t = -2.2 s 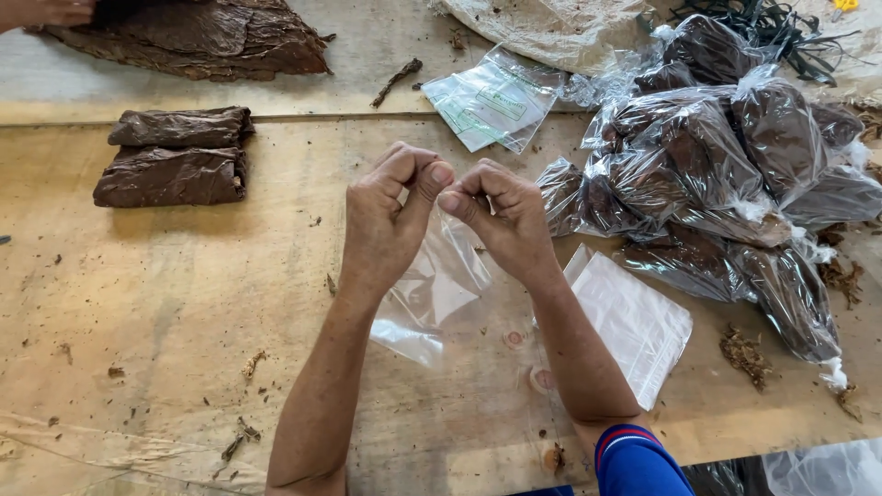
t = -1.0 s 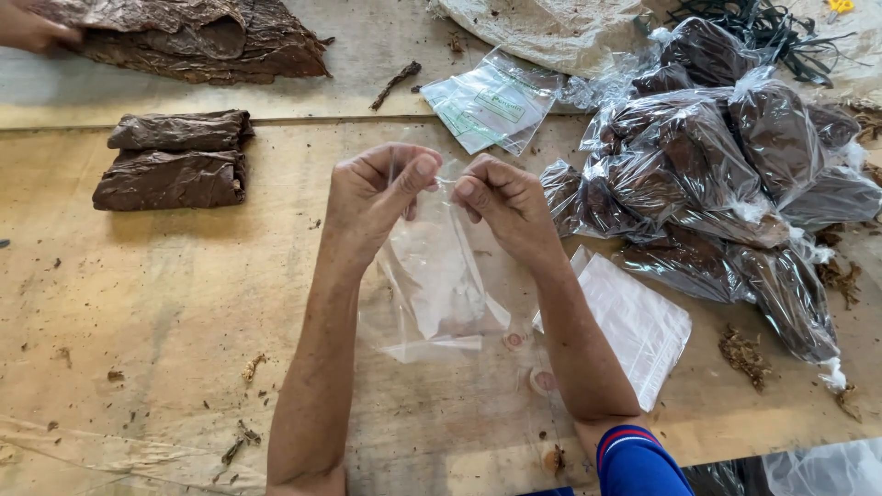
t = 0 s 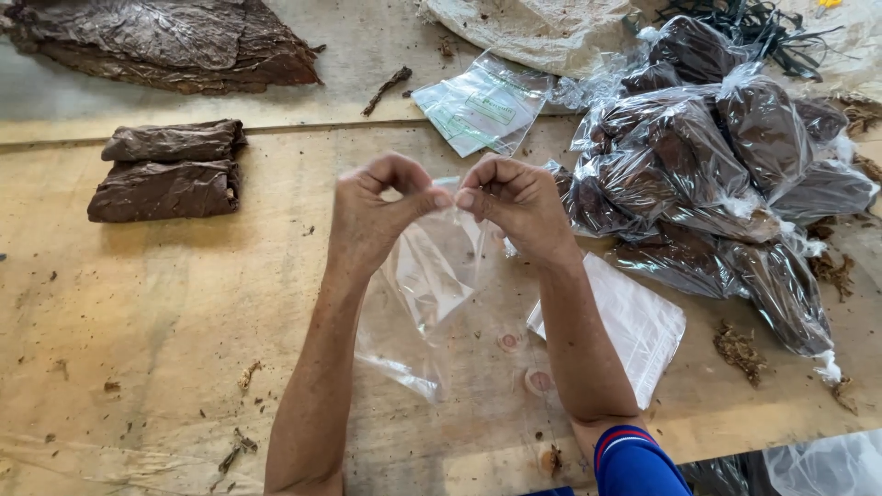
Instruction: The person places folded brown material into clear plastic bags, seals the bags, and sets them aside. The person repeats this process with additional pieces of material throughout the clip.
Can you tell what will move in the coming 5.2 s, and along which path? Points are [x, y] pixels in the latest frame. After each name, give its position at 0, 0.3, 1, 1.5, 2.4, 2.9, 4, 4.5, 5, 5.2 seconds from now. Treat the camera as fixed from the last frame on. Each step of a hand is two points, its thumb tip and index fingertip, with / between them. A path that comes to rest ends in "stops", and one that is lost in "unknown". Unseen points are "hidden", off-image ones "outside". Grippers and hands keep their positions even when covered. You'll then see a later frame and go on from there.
clear plastic bag: [425, 282] [440, 268] [437, 224] [445, 216] [430, 262] [449, 181] [486, 158] [494, 154] [459, 170] [468, 194]
folded brown tobacco leaf bundle: [165, 192] [165, 192] [165, 192] [165, 192] [165, 192] [165, 192] [163, 190] [319, 237] [334, 238] [342, 221]
left hand: [460, 198]/[432, 186] [462, 199]/[447, 188] [447, 182]/[438, 174] [417, 179]/[411, 183] [410, 185]/[434, 165] [410, 176]/[420, 170] [204, 204]/[202, 200] [321, 214]/[290, 223] [337, 250]/[318, 228] [358, 234]/[329, 199]
right hand: [457, 195]/[465, 188] [463, 159]/[476, 159] [455, 174]/[455, 169] [477, 158]/[466, 156] [435, 215]/[430, 199] [463, 179]/[454, 172] [512, 169]/[514, 104] [513, 161]/[533, 91] [461, 191]/[427, 165] [465, 193]/[436, 163]

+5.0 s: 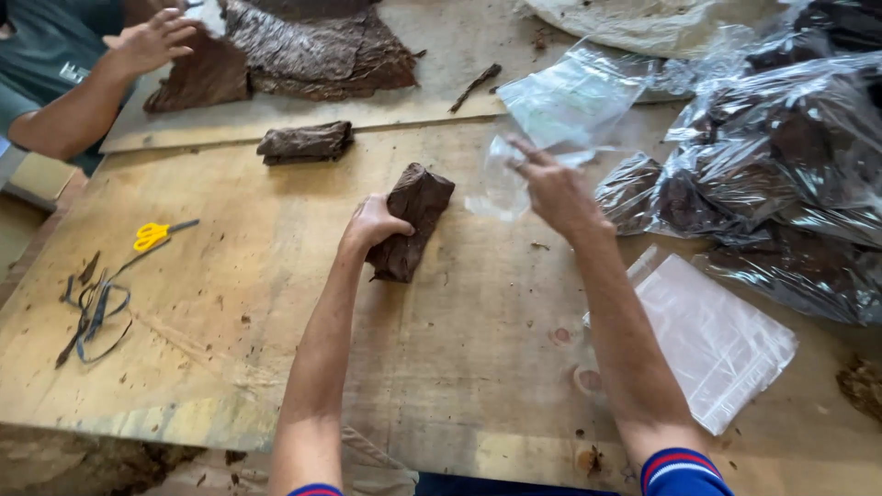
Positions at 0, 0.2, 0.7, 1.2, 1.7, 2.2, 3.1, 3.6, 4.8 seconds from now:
clear plastic bag: [531, 163] [541, 187] [524, 185] [511, 173] [462, 142] [440, 143] [427, 131] [430, 131] [466, 134]
folded brown tobacco leaf bundle: [411, 223] [412, 206] [460, 239] [452, 256] [429, 220] [416, 207] [431, 199] [428, 198] [466, 169]
left hand: [416, 235]/[404, 214] [429, 220]/[410, 188] [462, 255]/[443, 213] [461, 257]/[467, 208] [440, 225]/[435, 202] [441, 200]/[427, 183] [458, 208]/[452, 196] [453, 187]/[440, 181] [456, 221]/[474, 216]
right hand: [532, 183]/[499, 158] [538, 186]/[509, 156] [508, 213]/[482, 157] [499, 219]/[452, 180] [491, 175]/[487, 176] [462, 194]/[456, 188] [445, 234]/[438, 235] [439, 192]/[455, 153] [479, 165]/[478, 161]

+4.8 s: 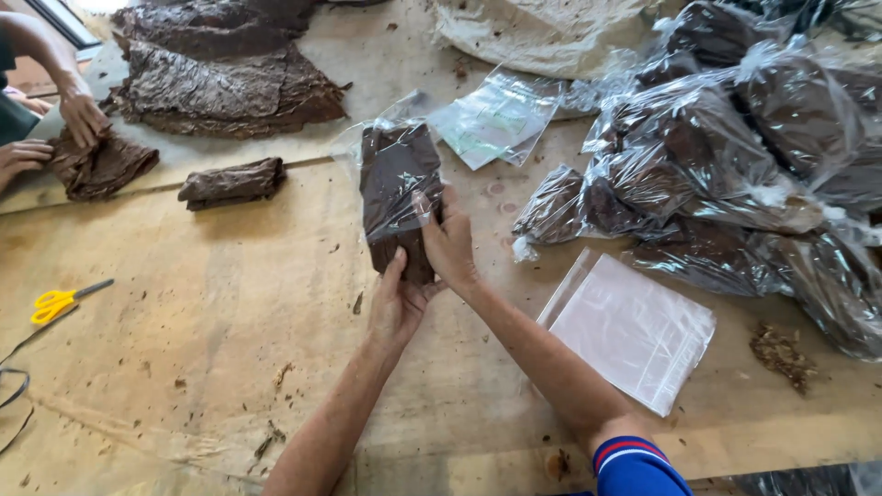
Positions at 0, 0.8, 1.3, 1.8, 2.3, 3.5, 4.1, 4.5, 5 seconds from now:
clear plastic bag: [400, 165] [393, 176] [390, 192] [397, 209] [402, 218] [358, 225] [361, 225] [360, 217] [372, 217]
folded brown tobacco leaf bundle: [402, 201] [384, 180] [393, 201] [400, 220] [407, 223] [373, 210] [368, 215] [358, 210] [375, 210]
left hand: [400, 250]/[417, 243] [379, 211]/[378, 219] [384, 239]/[375, 211] [410, 283]/[408, 262] [411, 254]/[416, 248] [366, 222]/[358, 213] [318, 219]/[334, 221] [303, 238]/[316, 227] [316, 234]/[341, 224]
right hand: [416, 194]/[415, 190] [399, 274]/[418, 286] [371, 254]/[394, 215] [403, 267]/[403, 262] [413, 287]/[395, 273] [399, 237]/[410, 195] [445, 176]/[434, 191] [445, 171]/[456, 179] [448, 191]/[445, 169]

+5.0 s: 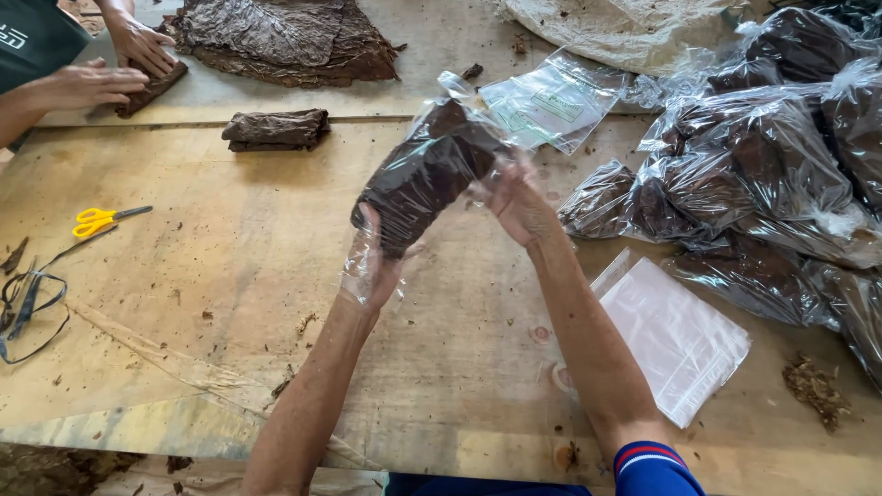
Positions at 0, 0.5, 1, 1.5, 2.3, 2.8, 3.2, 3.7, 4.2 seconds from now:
clear plastic bag: [423, 183] [490, 133] [428, 113] [384, 153] [443, 224] [468, 254] [472, 244] [530, 211] [561, 191]
folded brown tobacco leaf bundle: [427, 176] [508, 129] [456, 137] [392, 183] [444, 243] [455, 266] [467, 271] [504, 232] [536, 203]
left hand: [367, 191]/[389, 185] [304, 183]/[311, 169] [367, 72]/[395, 70] [351, 145]/[357, 137] [421, 161]/[384, 53] [500, 236]/[505, 202] [487, 199]/[458, 135] [536, 224]/[525, 178] [526, 241]/[527, 204]
right hand: [507, 168]/[506, 145] [524, 123]/[526, 107] [541, 236]/[513, 195] [474, 238]/[468, 172] [518, 148]/[475, 175] [458, 242]/[439, 220] [483, 251]/[476, 205] [568, 148]/[572, 144] [626, 110]/[601, 111]

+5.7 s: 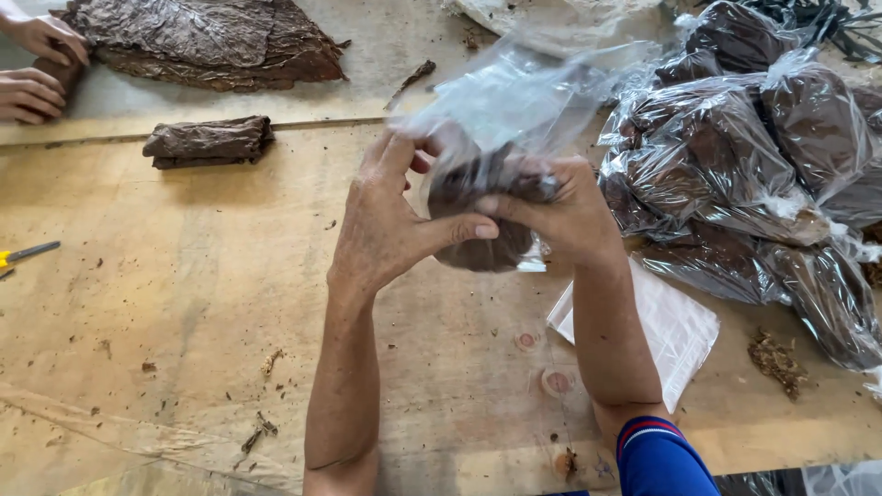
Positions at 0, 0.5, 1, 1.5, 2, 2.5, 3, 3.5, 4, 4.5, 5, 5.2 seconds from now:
clear plastic bag: [493, 179] [448, 262] [471, 262] [477, 318] [458, 292] [491, 179] [460, 216] [494, 260] [480, 225] [457, 204] [443, 233] [450, 246]
folded brown tobacco leaf bundle: [482, 218] [450, 291] [458, 287] [447, 354] [462, 305] [489, 191] [457, 216] [488, 268] [480, 231] [455, 213] [442, 249] [451, 266]
left hand: [500, 236]/[442, 157] [471, 199]/[442, 231] [499, 232]/[505, 207] [537, 324]/[519, 243] [410, 156]/[394, 175] [471, 174]/[431, 192] [598, 242]/[604, 247] [507, 207]/[521, 197] [453, 165]/[476, 141] [447, 158]/[475, 140] [430, 145]/[440, 138] [405, 133]/[418, 122]
right hand: [472, 206]/[488, 201] [446, 241]/[454, 263] [449, 280]/[436, 245] [431, 281]/[422, 257] [422, 264]/[427, 256] [510, 149]/[514, 133] [591, 252]/[597, 246] [524, 226]/[517, 214] [474, 168]/[481, 149] [462, 168]/[456, 144] [448, 174]/[440, 179] [449, 235]/[415, 199]

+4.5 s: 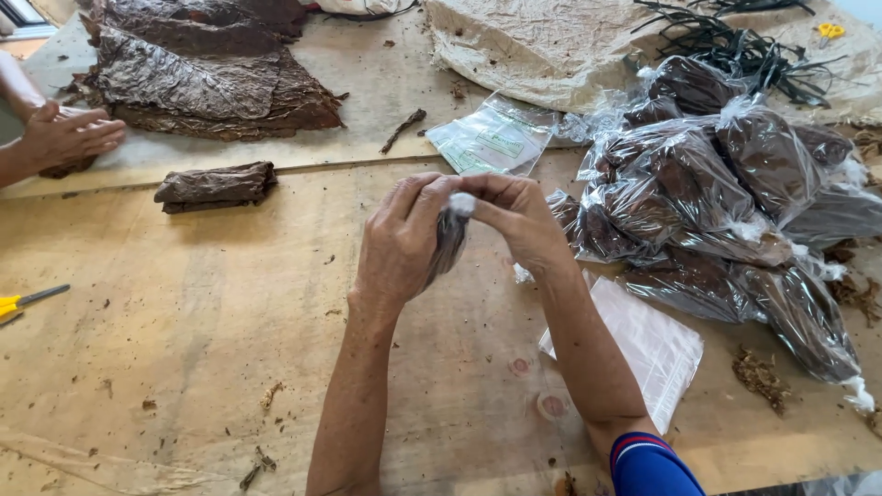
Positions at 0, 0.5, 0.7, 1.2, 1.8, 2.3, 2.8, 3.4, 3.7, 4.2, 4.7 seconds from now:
clear plastic bag: [449, 237] [437, 263] [443, 273] [473, 287] [501, 144] [499, 309] [454, 268] [342, 247] [434, 202] [440, 201] [440, 257]
folded brown tobacco leaf bundle: [448, 245] [436, 277] [445, 291] [476, 305] [501, 140] [498, 319] [454, 272] [344, 243] [425, 210] [424, 209] [438, 264]
left hand: [439, 196]/[462, 181] [423, 186]/[432, 179] [402, 176]/[413, 167] [381, 174]/[387, 166] [478, 219]/[474, 218] [503, 233]/[502, 230] [469, 186]/[455, 169] [446, 199]/[446, 185] [433, 197]/[436, 194] [442, 199]/[442, 194] [455, 202]/[456, 189]
right hand: [452, 205]/[447, 184] [440, 210]/[433, 215] [442, 263]/[411, 233] [448, 231]/[444, 244] [514, 159]/[516, 150] [517, 266]/[513, 261] [468, 176]/[462, 179] [456, 190]/[446, 184] [447, 187]/[444, 183] [447, 197]/[445, 199] [457, 187]/[453, 186]

